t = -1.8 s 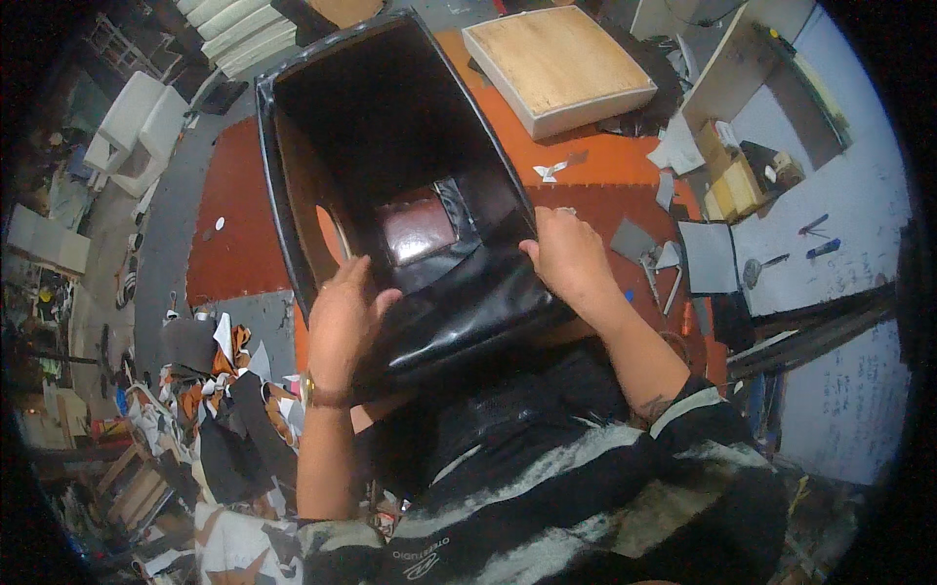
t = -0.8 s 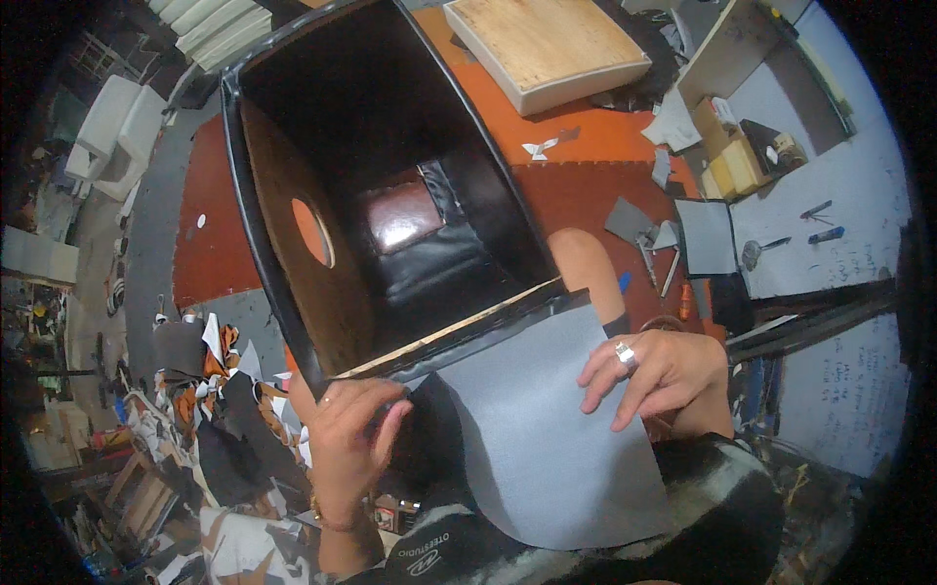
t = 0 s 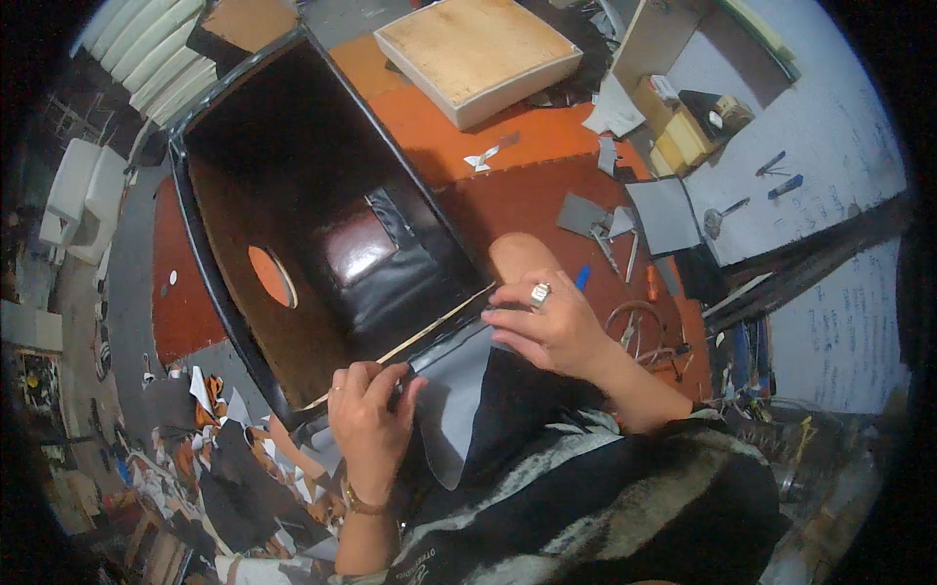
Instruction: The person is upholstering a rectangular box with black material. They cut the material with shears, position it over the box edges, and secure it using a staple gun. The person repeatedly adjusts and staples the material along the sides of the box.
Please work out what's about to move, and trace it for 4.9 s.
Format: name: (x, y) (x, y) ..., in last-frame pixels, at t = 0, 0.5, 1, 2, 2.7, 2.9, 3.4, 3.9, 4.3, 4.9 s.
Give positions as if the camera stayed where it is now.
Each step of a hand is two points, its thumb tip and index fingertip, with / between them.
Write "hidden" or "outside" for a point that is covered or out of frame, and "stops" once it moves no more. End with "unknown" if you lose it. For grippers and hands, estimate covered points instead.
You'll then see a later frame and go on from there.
black faux leather sheet with grey backing: (461, 402) (461, 393) (458, 395) (438, 407) (465, 385) (462, 387) (465, 386) (470, 398) (467, 396) (462, 398)
left hand: (418, 385)/(400, 372) (405, 357)/(390, 352) (412, 347)/(403, 335) (347, 563)/(317, 548) (418, 380)/(385, 347) (411, 384)/(379, 351) (416, 387)/(383, 353) (437, 376)/(401, 344) stops
right hand: (500, 342)/(492, 315) (482, 315)/(479, 293) (477, 308)/(481, 293) (488, 318)/(478, 294) (598, 291)/(597, 293) (579, 328)/(583, 327) (611, 318)/(617, 320) (620, 348)/(632, 335) (608, 345)/(618, 343) (613, 328)/(633, 317)

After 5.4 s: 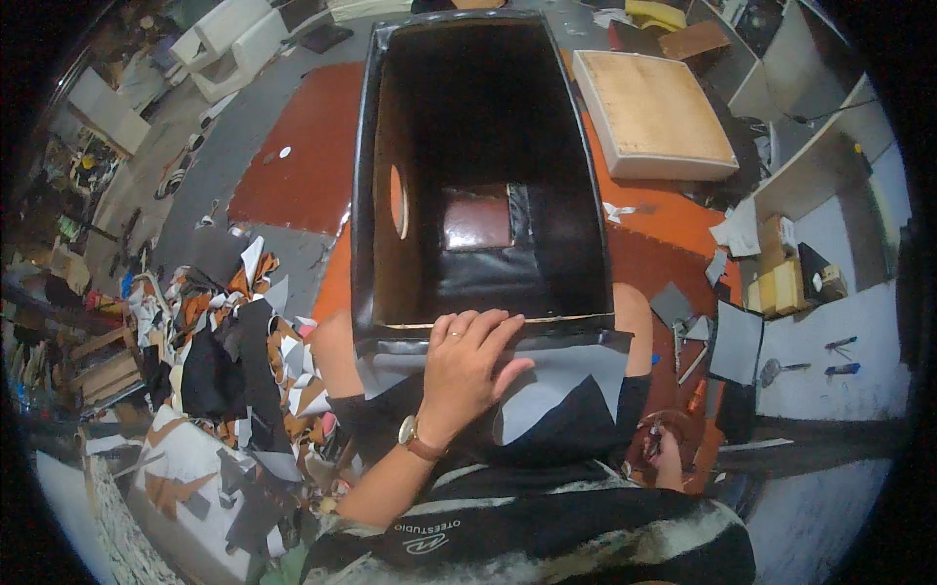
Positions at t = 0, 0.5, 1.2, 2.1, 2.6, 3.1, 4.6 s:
black faux leather sheet with grey backing: (520, 398) (549, 391) (540, 415) (549, 388) (553, 397) (540, 394) (537, 398)
large metal shears: (654, 436) (752, 443) (667, 338) (650, 339) (644, 333) (641, 329) (635, 330)
left hand: (528, 366)/(515, 319) (555, 360)/(561, 320) (573, 402)/(572, 390) (586, 331)/(578, 325) (594, 339)/(588, 326) (590, 326)/(583, 321) (592, 310)/(586, 314)
right hand: (655, 429)/(650, 427) (740, 454)/(770, 423) (691, 350)/(686, 325) (684, 357)/(667, 328) (678, 348)/(660, 324) (673, 346)/(659, 320) (660, 356)/(648, 326)

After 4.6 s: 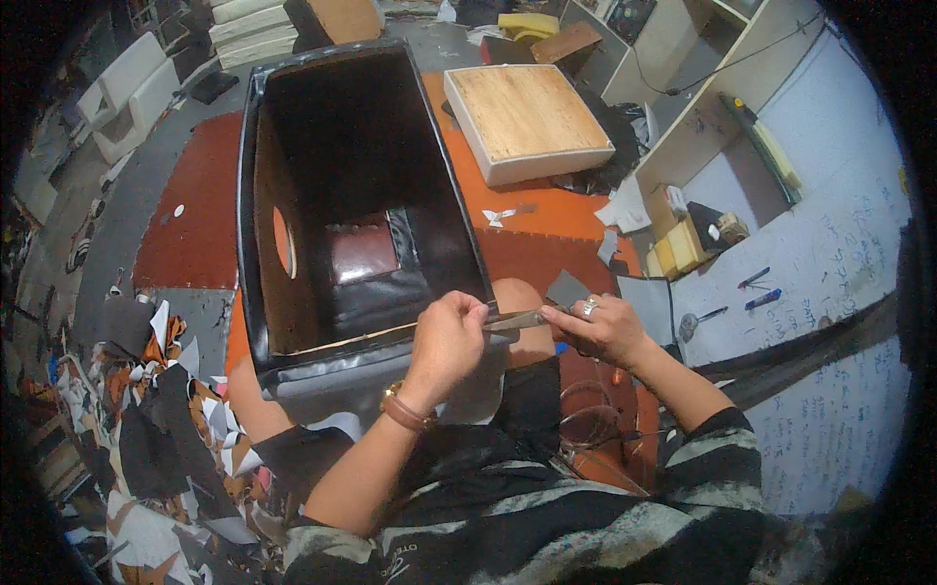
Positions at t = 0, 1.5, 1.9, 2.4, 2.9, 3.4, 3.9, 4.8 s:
black faux leather sheet with grey backing: (447, 402) (409, 390) (402, 390) (393, 388) (389, 390) (392, 390) (385, 393) (366, 398)
large metal shears: (530, 317) (540, 315) (536, 313) (460, 336) (459, 333) (461, 325) (453, 326) (377, 342)
thin black leather strip: (483, 310) (480, 320) (463, 325) (446, 327) (442, 326) (444, 322) (435, 321) (397, 321)
left hand: (480, 307)/(475, 313) (522, 321)/(511, 313) (516, 311)/(506, 301) (502, 291)/(495, 294) (499, 283)/(494, 286) (500, 279)/(495, 282) (509, 272)/(500, 276) (515, 252)/(505, 253)
right hand: (563, 337)/(540, 310) (560, 324)/(527, 315) (549, 328)/(517, 318) (542, 348)/(522, 330) (562, 342)/(516, 324) (561, 337)/(518, 321) (521, 356)/(500, 327) (439, 351)/(384, 337)

